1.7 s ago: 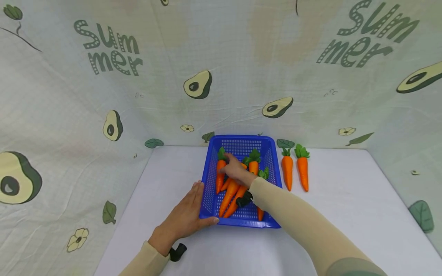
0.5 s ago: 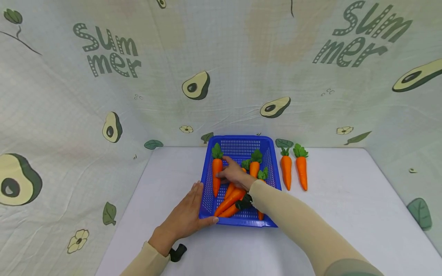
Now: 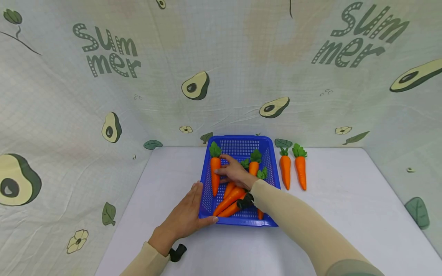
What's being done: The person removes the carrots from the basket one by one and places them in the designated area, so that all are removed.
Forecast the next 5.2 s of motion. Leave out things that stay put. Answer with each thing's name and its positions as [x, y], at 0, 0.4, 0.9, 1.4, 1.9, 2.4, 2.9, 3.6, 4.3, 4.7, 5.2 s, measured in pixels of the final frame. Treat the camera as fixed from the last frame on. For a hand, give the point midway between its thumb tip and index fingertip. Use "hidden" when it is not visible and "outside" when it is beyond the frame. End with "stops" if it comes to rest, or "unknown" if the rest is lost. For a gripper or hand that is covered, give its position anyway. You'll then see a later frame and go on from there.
orange toy carrot with green leaves: [215, 169] [216, 169] [220, 166] [226, 165] [238, 162] [250, 160] [266, 158] [292, 158] [311, 158] [319, 161] [316, 167]
right hand: [217, 165] [217, 164] [221, 161] [227, 160] [240, 158] [253, 155] [270, 153] [298, 152] [316, 151] [323, 155] [320, 161]

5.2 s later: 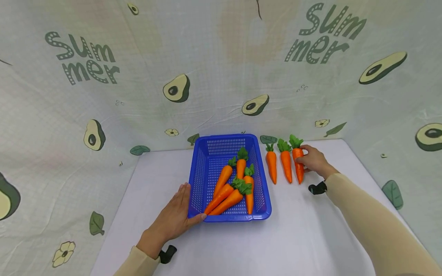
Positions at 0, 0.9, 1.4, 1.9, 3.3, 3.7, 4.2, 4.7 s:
right hand: [302, 155] [298, 157] [297, 157] [298, 157] [300, 158] [302, 157] [292, 145] [252, 146]

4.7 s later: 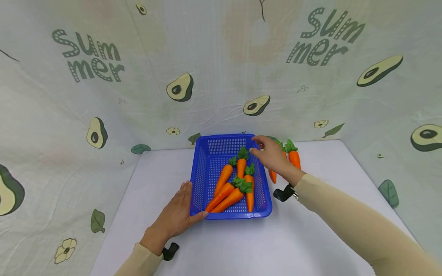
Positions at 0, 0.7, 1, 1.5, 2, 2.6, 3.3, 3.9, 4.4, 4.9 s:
orange toy carrot with green leaves: [226, 174] [223, 176] [223, 178] [217, 176] [215, 176] [207, 176] [206, 175] [205, 174] [208, 169] [214, 165]
right hand: [254, 145] [224, 160] [223, 164] [218, 163] [218, 169] [211, 173] [206, 170] [204, 169] [209, 164] [215, 160]

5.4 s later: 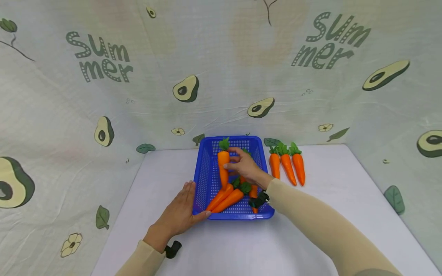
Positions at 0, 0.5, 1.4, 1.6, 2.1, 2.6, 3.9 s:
orange toy carrot with green leaves: [224, 164] [233, 163] [257, 160] [265, 158] [279, 156] [293, 155] [321, 159]
right hand: [226, 159] [234, 157] [258, 155] [265, 153] [280, 151] [292, 149] [322, 153]

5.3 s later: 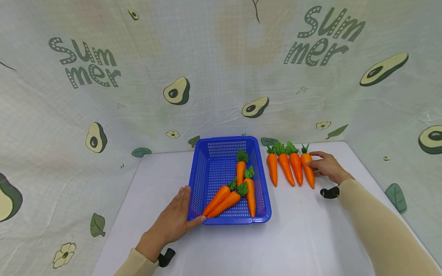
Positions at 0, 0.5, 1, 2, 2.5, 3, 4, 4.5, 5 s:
orange toy carrot with green leaves: [241, 169] [241, 169] [241, 169] [241, 169] [241, 169] [238, 170] [229, 171] [226, 171] [224, 167]
right hand: [313, 159] [313, 160] [315, 160] [270, 137] [232, 145] [236, 154] [229, 167] [226, 172] [224, 167]

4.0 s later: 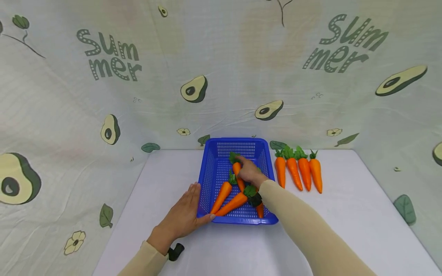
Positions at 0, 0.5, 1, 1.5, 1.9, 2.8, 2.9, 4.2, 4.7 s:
orange toy carrot with green leaves: [238, 171] [235, 171] [233, 167] [231, 165] [231, 165] [233, 166] [235, 166] [269, 165] [284, 164]
right hand: [238, 168] [235, 172] [233, 167] [232, 163] [232, 162] [235, 162] [237, 162] [272, 160] [288, 160]

